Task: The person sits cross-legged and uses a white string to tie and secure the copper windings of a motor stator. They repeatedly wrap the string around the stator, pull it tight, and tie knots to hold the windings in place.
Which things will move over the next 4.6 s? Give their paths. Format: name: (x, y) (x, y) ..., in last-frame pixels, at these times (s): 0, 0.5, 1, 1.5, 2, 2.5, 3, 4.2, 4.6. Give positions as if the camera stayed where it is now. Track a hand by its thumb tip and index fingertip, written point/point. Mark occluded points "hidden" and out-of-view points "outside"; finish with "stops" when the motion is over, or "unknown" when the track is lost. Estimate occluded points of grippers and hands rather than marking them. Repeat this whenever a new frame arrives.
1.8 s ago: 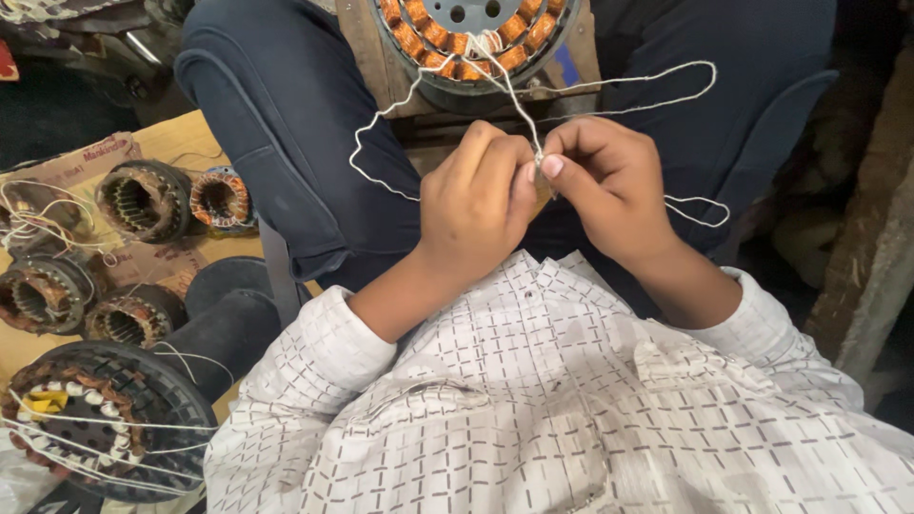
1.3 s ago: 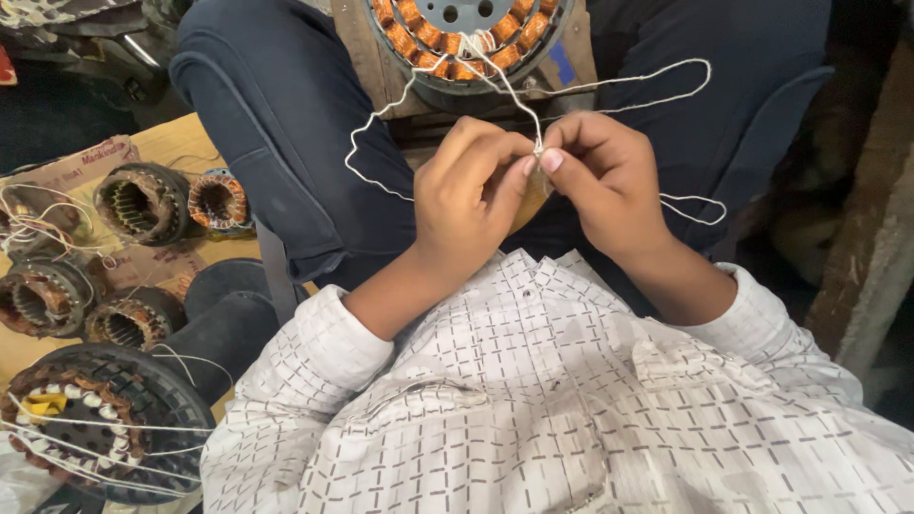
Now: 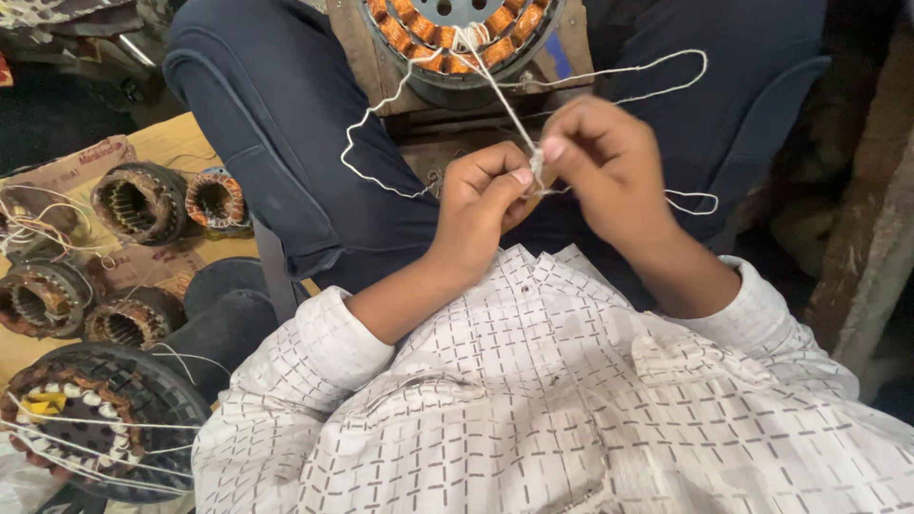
white string: (534, 154) (542, 162) (571, 167) (527, 187) (605, 84) (408, 261) (383, 274) (367, 213) (273, 230)
left hand: (524, 173)/(525, 195) (548, 195)/(548, 214) (553, 207)/(549, 218) (550, 277)/(555, 270) (418, 119)/(380, 103) outside outside (368, 234)/(358, 213) (214, 208)/(240, 199)
right hand: (550, 146)/(551, 155) (552, 165)/(551, 130) (586, 191)/(590, 183) (598, 156)/(598, 151) (642, 101)/(615, 130) (791, 36)/(712, 45) (814, 131)/(810, 64) (452, 233)/(428, 164) (517, 168)/(503, 126)

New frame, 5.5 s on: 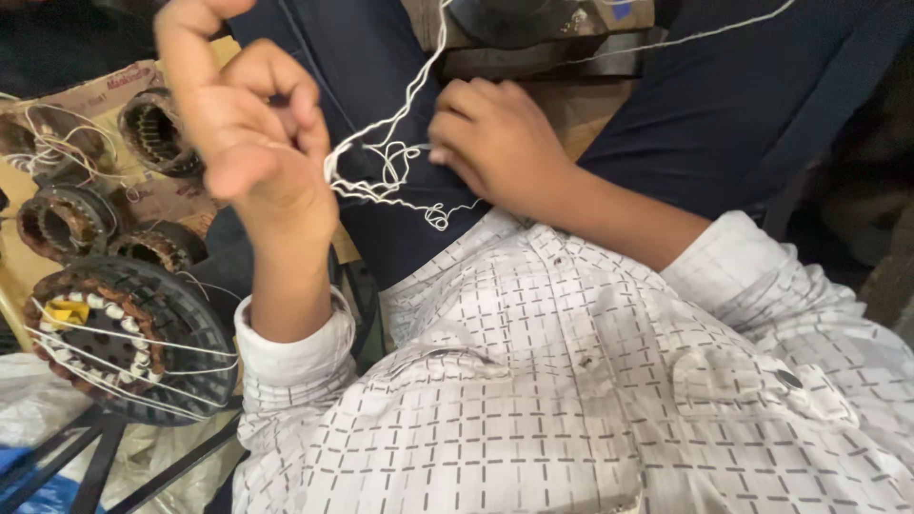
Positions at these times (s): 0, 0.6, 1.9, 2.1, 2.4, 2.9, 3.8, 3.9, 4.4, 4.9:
white string: (357, 160) (366, 182) (547, 171) (548, 166) (485, 161) (481, 97) (516, 106) (550, 147) (518, 95) (514, 102)
left hand: (248, 190)/(249, 22) (234, 247)/(342, 105) (546, 250)/(530, 243) (546, 298)/(526, 292) (477, 110)/(496, 146) (485, 115)/(459, 155) (508, 144)/(495, 168) (530, 226)/(514, 228) (507, 115)/(535, 135) (499, 115)/(521, 138)
right hand: (442, 152)/(448, 130) (526, 114)/(555, 59) (611, 85)/(630, 50) (533, 132)/(506, 162) (495, 216)/(494, 218) outside outside outside (517, 210)/(512, 214) (499, 186)/(490, 184)

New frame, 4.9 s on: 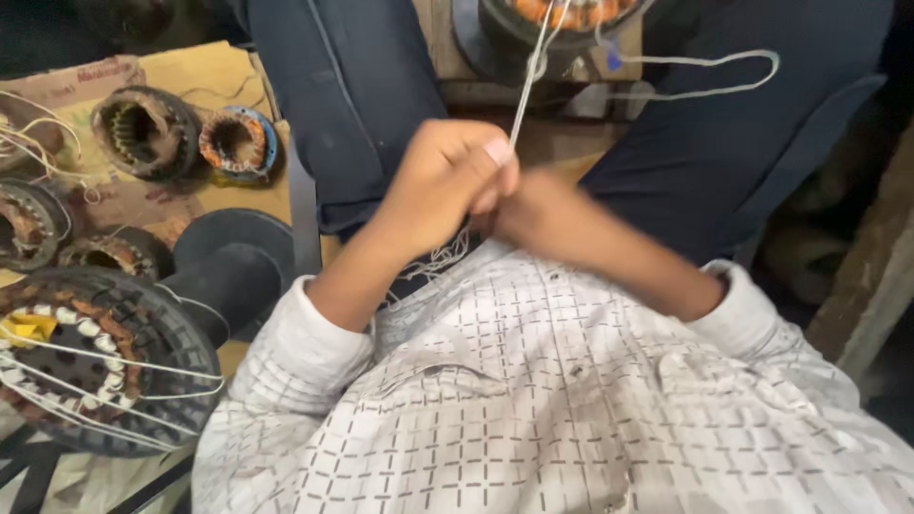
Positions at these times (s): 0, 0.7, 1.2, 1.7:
white string: (514, 140) (526, 182) (529, 185) (501, 146)
left hand: (507, 152)/(522, 174) (512, 272)/(490, 273) (517, 253)/(504, 266) (502, 174)/(490, 210)
right hand: (491, 216)/(481, 213) (540, 121)/(510, 131) (525, 195)/(517, 199) (503, 252)/(496, 258)

